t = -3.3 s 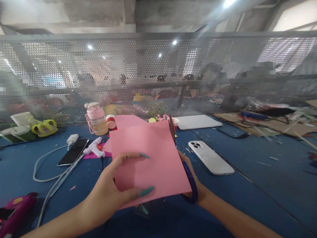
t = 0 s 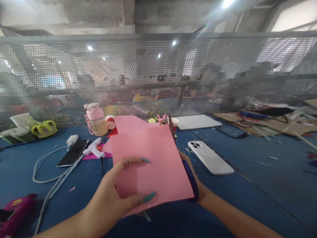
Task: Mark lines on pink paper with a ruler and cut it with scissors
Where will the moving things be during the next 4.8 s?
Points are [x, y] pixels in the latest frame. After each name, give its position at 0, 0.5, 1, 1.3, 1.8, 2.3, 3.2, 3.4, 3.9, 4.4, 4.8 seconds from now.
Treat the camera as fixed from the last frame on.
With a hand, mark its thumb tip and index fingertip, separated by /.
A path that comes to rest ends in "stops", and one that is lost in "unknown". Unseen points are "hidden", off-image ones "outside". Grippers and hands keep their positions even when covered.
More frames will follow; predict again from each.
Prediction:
pink paper sheet: [150, 167] [134, 150] [125, 135] [139, 136] stops
blue-handled scissors: hidden [177, 154] [185, 144] [179, 149] [179, 150] [196, 155] stops
narrow pink paper strip: hidden hidden [170, 169] [170, 169] [173, 168] [160, 145] [163, 153] [161, 149] [159, 147] stops
left hand: [150, 190]/[145, 164] [138, 168]/[133, 148] [125, 142]/[120, 130] [147, 147]/[141, 130] [166, 169]/[166, 163] [155, 145]/[152, 153] [161, 160]/[157, 163] [154, 152]/[152, 156] [153, 155]/[146, 149] [150, 149]/[146, 151] [146, 147]/[143, 151]

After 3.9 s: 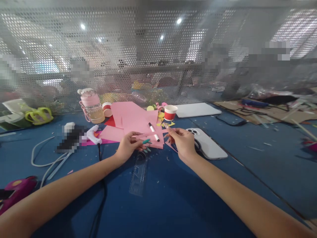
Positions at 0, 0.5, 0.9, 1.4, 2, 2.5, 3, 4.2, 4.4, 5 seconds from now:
narrow pink paper strip: [155, 134] [154, 133] [153, 133] [150, 137] [152, 137] [148, 139] [146, 141] [148, 139] [145, 139] [146, 141]
left hand: [147, 141]/[142, 135] [145, 136]/[141, 137] [141, 134]/[138, 138] [143, 137]/[142, 137] [143, 137]/[144, 138] [136, 131]/[135, 135] [137, 131]/[133, 137] [137, 131]/[135, 136] [136, 130]/[134, 134] [140, 131]/[143, 138]
right hand: [165, 127]/[169, 133] [163, 128]/[168, 135] [162, 130]/[164, 134] [160, 136]/[162, 138] [160, 135]/[161, 136] [152, 142]/[155, 148] [147, 148]/[149, 156] [154, 138]/[155, 147] [156, 136]/[156, 143] [142, 153]/[145, 159]

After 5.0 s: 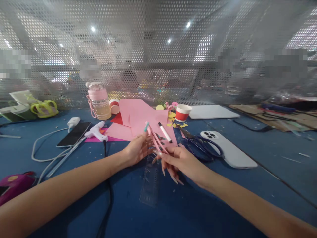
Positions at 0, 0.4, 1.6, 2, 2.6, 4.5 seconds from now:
narrow pink paper strip: [157, 140] [159, 154] [168, 142] [169, 140] [171, 139] [141, 118]
left hand: [152, 128]/[154, 136] [158, 136]/[158, 140] [169, 152]/[163, 157] [166, 152]/[161, 155] [164, 149]/[161, 155] [144, 123]/[144, 125]
right hand: [155, 153]/[157, 160] [174, 143]/[165, 144] [175, 132]/[178, 141] [179, 128]/[181, 138] [180, 128]/[183, 138] unknown

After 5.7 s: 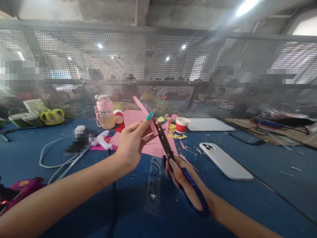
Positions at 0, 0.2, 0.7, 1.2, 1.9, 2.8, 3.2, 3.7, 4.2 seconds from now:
blue-handled scissors: [176, 165] [176, 166] [176, 166] [176, 167] [177, 167] [177, 168] [179, 164] [185, 149] [192, 152]
narrow pink paper strip: [146, 114] [146, 112] [147, 114] [148, 114] [148, 114] [148, 114] [146, 113] [152, 131] [163, 165]
left hand: [150, 119]/[154, 120] [152, 120]/[155, 120] [155, 122]/[156, 121] [156, 121]/[158, 121] [155, 121]/[158, 121] [156, 121]/[158, 120] [151, 119]/[156, 120] [155, 128]/[154, 134] [168, 166]/[155, 166]
right hand: [166, 160]/[167, 171] [170, 164]/[170, 174] [166, 162]/[172, 174] [168, 162]/[172, 175] [169, 164]/[173, 176] [169, 163]/[173, 175] [171, 160]/[172, 174] [184, 150]/[188, 152] [172, 159]/[160, 153]

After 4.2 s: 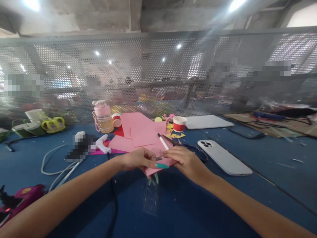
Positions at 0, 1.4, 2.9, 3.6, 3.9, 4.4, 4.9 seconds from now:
narrow pink paper strip: [159, 166] [153, 144] [155, 153] [155, 163] [156, 161] [154, 155] [156, 150]
white marker with black cap: [163, 142] [163, 142] [163, 142] [163, 142] [163, 142] [163, 142] [156, 139]
left hand: [163, 166]/[152, 167] [139, 131]/[142, 141] [153, 146]/[150, 154] [158, 153]/[151, 156] [159, 160]/[150, 159] [156, 151]/[152, 152] [157, 154]/[153, 152]
right hand: [169, 159]/[157, 154] [160, 142]/[161, 143] [157, 145]/[158, 147] [153, 158]/[152, 163] [159, 148]/[155, 161] [154, 149]/[158, 158] [155, 150]/[155, 153]

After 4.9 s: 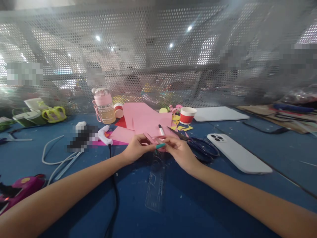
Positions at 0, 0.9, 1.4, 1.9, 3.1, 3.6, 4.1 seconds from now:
narrow pink paper strip: [159, 143] [159, 142] [159, 145] [161, 142] [163, 136] [160, 140] [157, 138]
white marker with black cap: [161, 131] [152, 131] stops
left hand: [161, 147]/[156, 145] [159, 141]/[153, 141] [158, 142]/[153, 141] [155, 137]/[155, 137] [152, 132]/[150, 134] [153, 133]/[149, 136] [149, 128]/[147, 129]
right hand: [159, 143]/[159, 146] [165, 138]/[167, 134] [160, 141]/[162, 144] [164, 138]/[166, 142] [168, 138]/[172, 142] [163, 142]/[170, 145] [164, 144]/[170, 148]

